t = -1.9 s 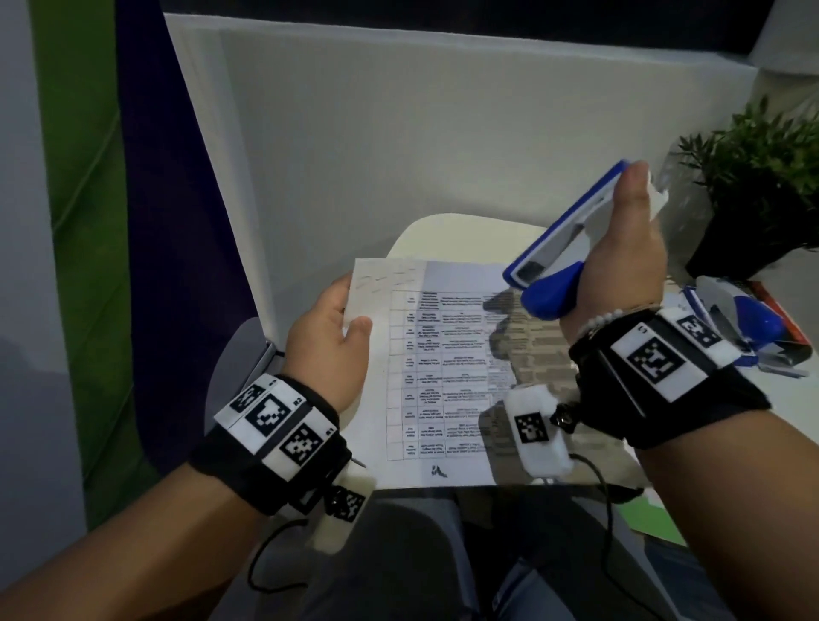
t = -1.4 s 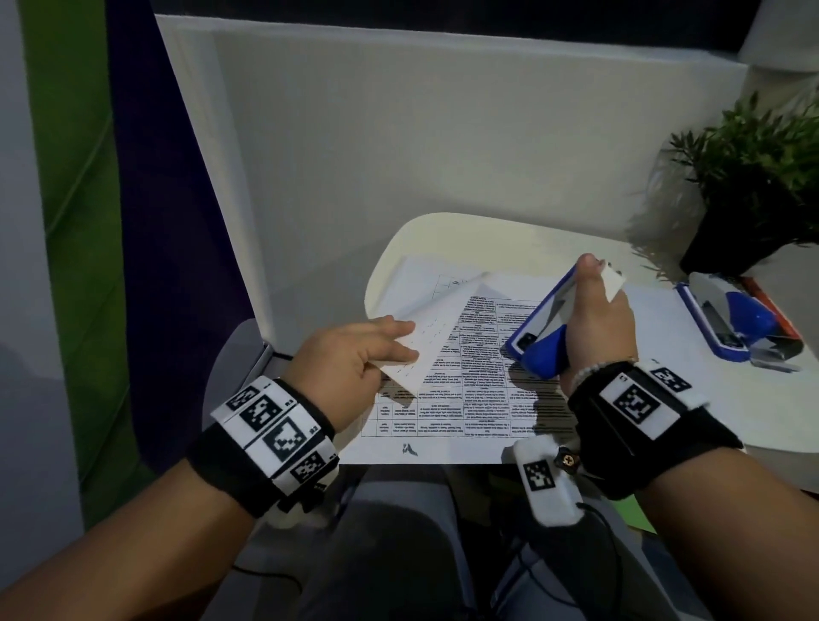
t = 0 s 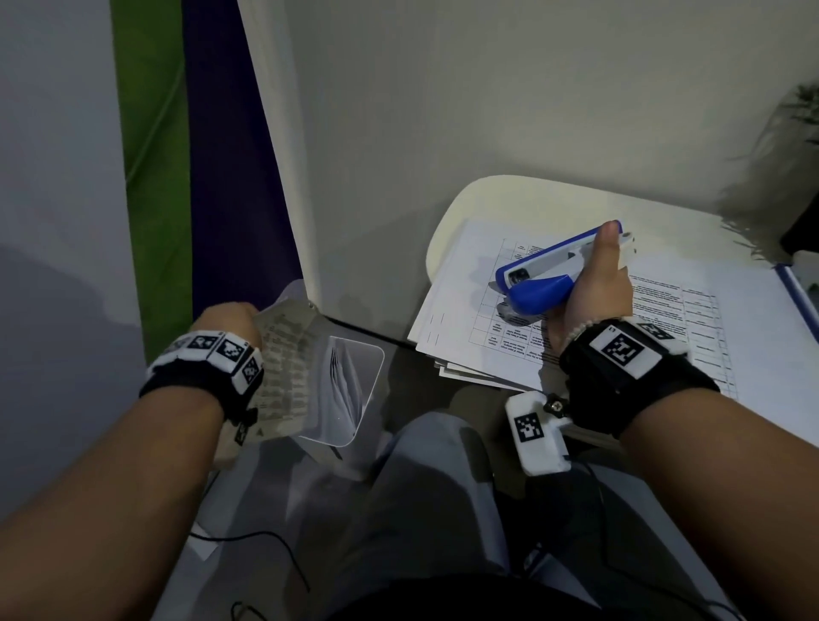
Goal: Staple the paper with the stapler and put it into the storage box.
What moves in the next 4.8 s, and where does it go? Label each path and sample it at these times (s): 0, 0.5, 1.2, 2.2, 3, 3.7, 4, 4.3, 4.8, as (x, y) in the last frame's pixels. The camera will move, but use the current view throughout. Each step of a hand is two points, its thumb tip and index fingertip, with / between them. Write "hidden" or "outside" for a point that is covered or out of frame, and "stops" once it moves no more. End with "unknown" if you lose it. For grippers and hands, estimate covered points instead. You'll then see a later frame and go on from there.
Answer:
blue and white stapler: (558, 271) (558, 272) (627, 298) (713, 188) (644, 120) (621, 145) (708, 162) (646, 301) (647, 299)
printed paper with handwritten mark: (282, 374) (298, 331) hidden hidden hidden hidden hidden hidden hidden
printed paper with table: (576, 314) (576, 314) (571, 315) (585, 308) (559, 389) (556, 388) (532, 354) (523, 396) (527, 396)
left hand: (243, 333)/(250, 333) (287, 360)/(288, 324) (466, 324)/(431, 305) (454, 186)/(480, 147) (521, 228)/(529, 205) (528, 233)/(544, 219) (427, 202)/(429, 188) (479, 312)/(485, 315) (505, 389)/(496, 359)
right hand: (604, 223)/(572, 236) (603, 226)/(578, 237) (690, 246)/(649, 262) outside/(742, 98) outside/(664, 59) (693, 11)/(626, 100) outside/(752, 95) (728, 226)/(687, 248) (710, 237)/(673, 261)

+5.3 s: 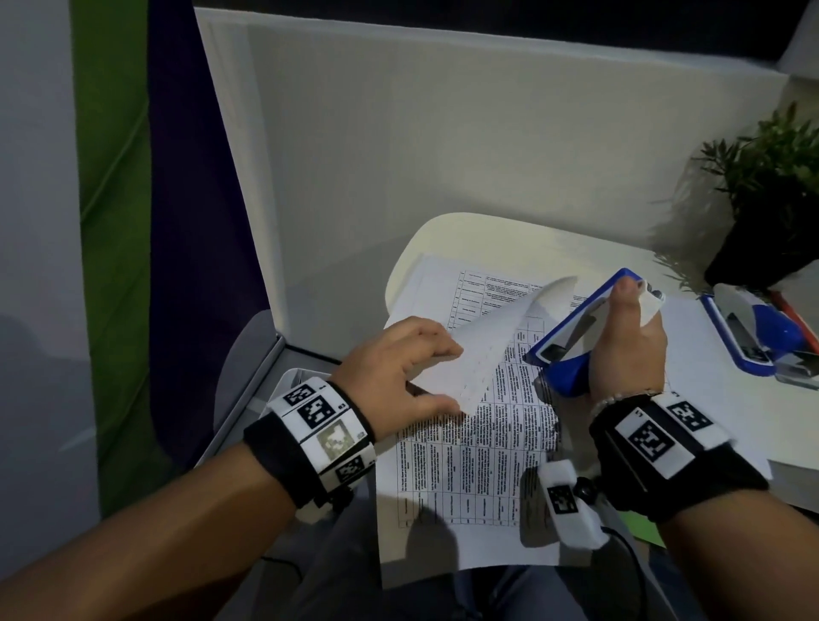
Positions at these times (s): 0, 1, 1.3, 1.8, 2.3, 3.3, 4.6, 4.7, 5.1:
blue and white stapler: (581, 333) (540, 219) (539, 225) (579, 299) (574, 332) (540, 235) (566, 327) (566, 331) (573, 320)
printed paper with table: (476, 429) (499, 451) (501, 453) (461, 398) (468, 420) (465, 416) stops
left hand: (464, 406)/(466, 344) (456, 326)/(462, 321) (458, 331)/(469, 311) (391, 298)/(415, 268) (440, 379)/(453, 376) (436, 348)/(435, 372) (430, 419)/(451, 370) (440, 431)/(449, 376) (406, 345)/(419, 335)
right hand: (630, 274)/(603, 295) (585, 114)/(553, 181) (582, 115)/(549, 190) (622, 216)/(592, 243) (612, 268)/(598, 288) (585, 144)/(558, 185) (597, 260)/(576, 295) (602, 265)/(580, 297) (617, 251)/(584, 271)

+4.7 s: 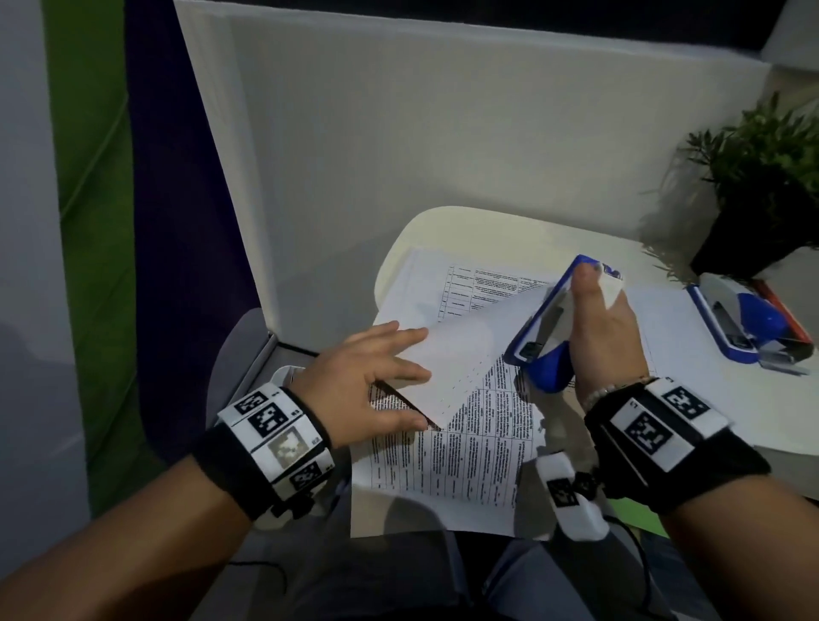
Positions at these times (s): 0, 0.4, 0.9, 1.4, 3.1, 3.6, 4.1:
blue and white stapler: (554, 323) (561, 312) (543, 221) (542, 225) (565, 320) (515, 299) (510, 309)
printed paper with table: (454, 412) (454, 406) (457, 403) (459, 408) (461, 408) (301, 329) (150, 256)
left hand: (429, 424)/(439, 370) (395, 340)/(408, 329) (427, 341)/(439, 342) (433, 345)/(435, 366) (396, 364)/(398, 310) unknown
right hand: (588, 256)/(568, 289) (603, 242)/(571, 262) (598, 120)/(560, 164) (583, 127)/(558, 195) (599, 258)/(580, 290) (570, 242)/(535, 263) (558, 258)/(522, 280)

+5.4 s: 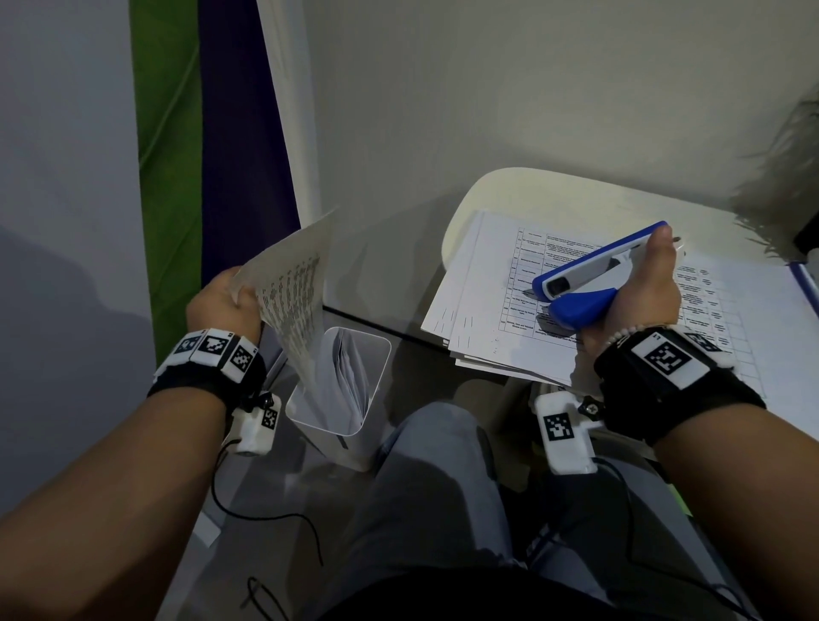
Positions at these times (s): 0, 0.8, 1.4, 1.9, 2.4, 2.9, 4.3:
blue and white stapler: (595, 278) (595, 277) (594, 279) (628, 275) (640, 291) (799, 177) (688, 144)
printed paper with table: (294, 301) (318, 326) hidden hidden hidden hidden hidden
printed paper with table: (582, 307) (582, 307) (582, 307) (577, 311) (578, 292) (583, 340) (569, 371)
left hand: (244, 282)/(244, 267) (269, 319)/(279, 300) (358, 289)/(362, 291) (478, 337)/(438, 312) (503, 300)/(516, 268) (528, 180)/(537, 139) (554, 253)/(566, 197)
right hand: (658, 230)/(622, 250) (655, 229)/(618, 251) (654, 231)/(618, 250) (691, 215)/(651, 240) (710, 235)/(655, 255) outside outside/(716, 90)

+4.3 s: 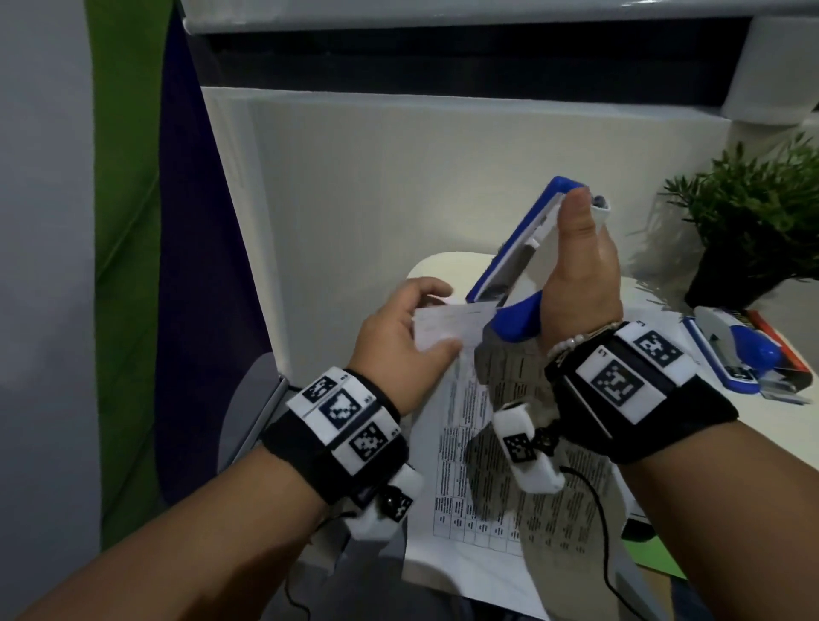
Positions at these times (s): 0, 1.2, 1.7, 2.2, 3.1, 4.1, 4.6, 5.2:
blue and white stapler: (527, 260) (588, 346) (480, 292) (484, 295) (569, 320) (551, 306) (522, 286) (523, 278)
printed paper with table: (499, 442) (472, 444) (469, 458) (466, 468) (463, 432) (468, 432) (462, 440) (455, 432)
left hand: (460, 340)/(458, 296) (423, 369)/(436, 354) (436, 372)/(436, 355) (490, 394)/(445, 340) (405, 380)/(409, 383) (421, 360)/(422, 361) (424, 361)/(435, 361) (410, 347)/(409, 352)
right hand: (576, 168)/(543, 219) (649, 297)/(621, 308) (500, 216)/(488, 244) (502, 224)/(491, 264) (625, 261)/(599, 278) (602, 236)/(579, 263) (553, 206)/(534, 253) (567, 215)/(537, 223)

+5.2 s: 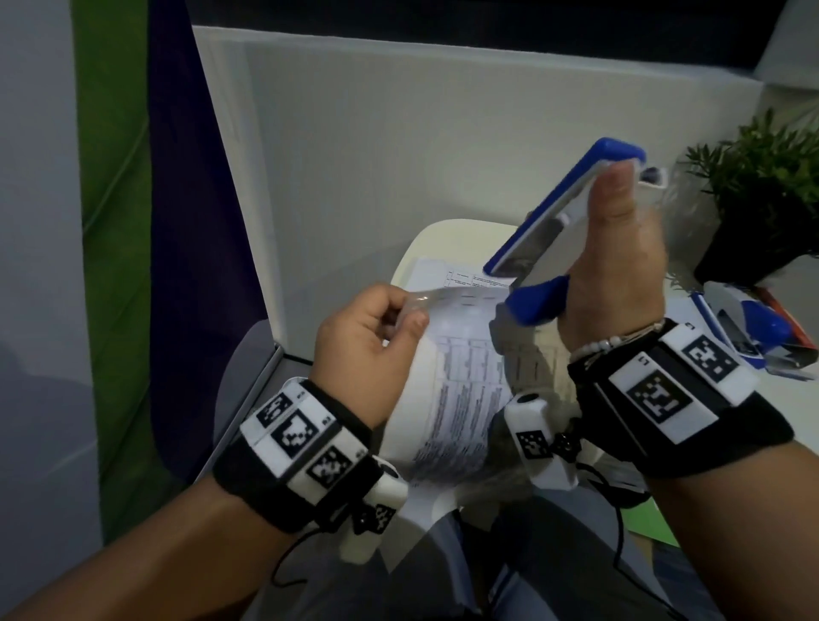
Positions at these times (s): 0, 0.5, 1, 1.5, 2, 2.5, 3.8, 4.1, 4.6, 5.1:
blue and white stapler: (558, 233) (530, 303) (537, 324) (566, 220) (512, 235) (513, 234) (558, 329) (561, 332) (511, 303) (492, 320)
printed paper with table: (467, 397) (470, 388) (481, 421) (500, 428) (517, 423) (515, 422) (482, 426) (469, 404) (309, 260) (253, 332)
left hand: (424, 309)/(423, 315) (366, 289)/(367, 291) (409, 366)/(429, 370) (424, 323)/(436, 304) (441, 325)/(455, 295) (439, 323)/(449, 296) (404, 365)/(436, 359) (389, 332)/(398, 325) (167, 214)/(193, 206) (193, 326)/(226, 301)
right hand: (626, 156)/(573, 175) (543, 254)/(547, 252) (537, 278)/(549, 284) (588, 152)/(573, 160) (506, 153)/(506, 175) (505, 156)/(513, 177) (564, 279)/(576, 287) (563, 284)/(575, 293) (551, 247)/(538, 261) (532, 271)/(508, 286)

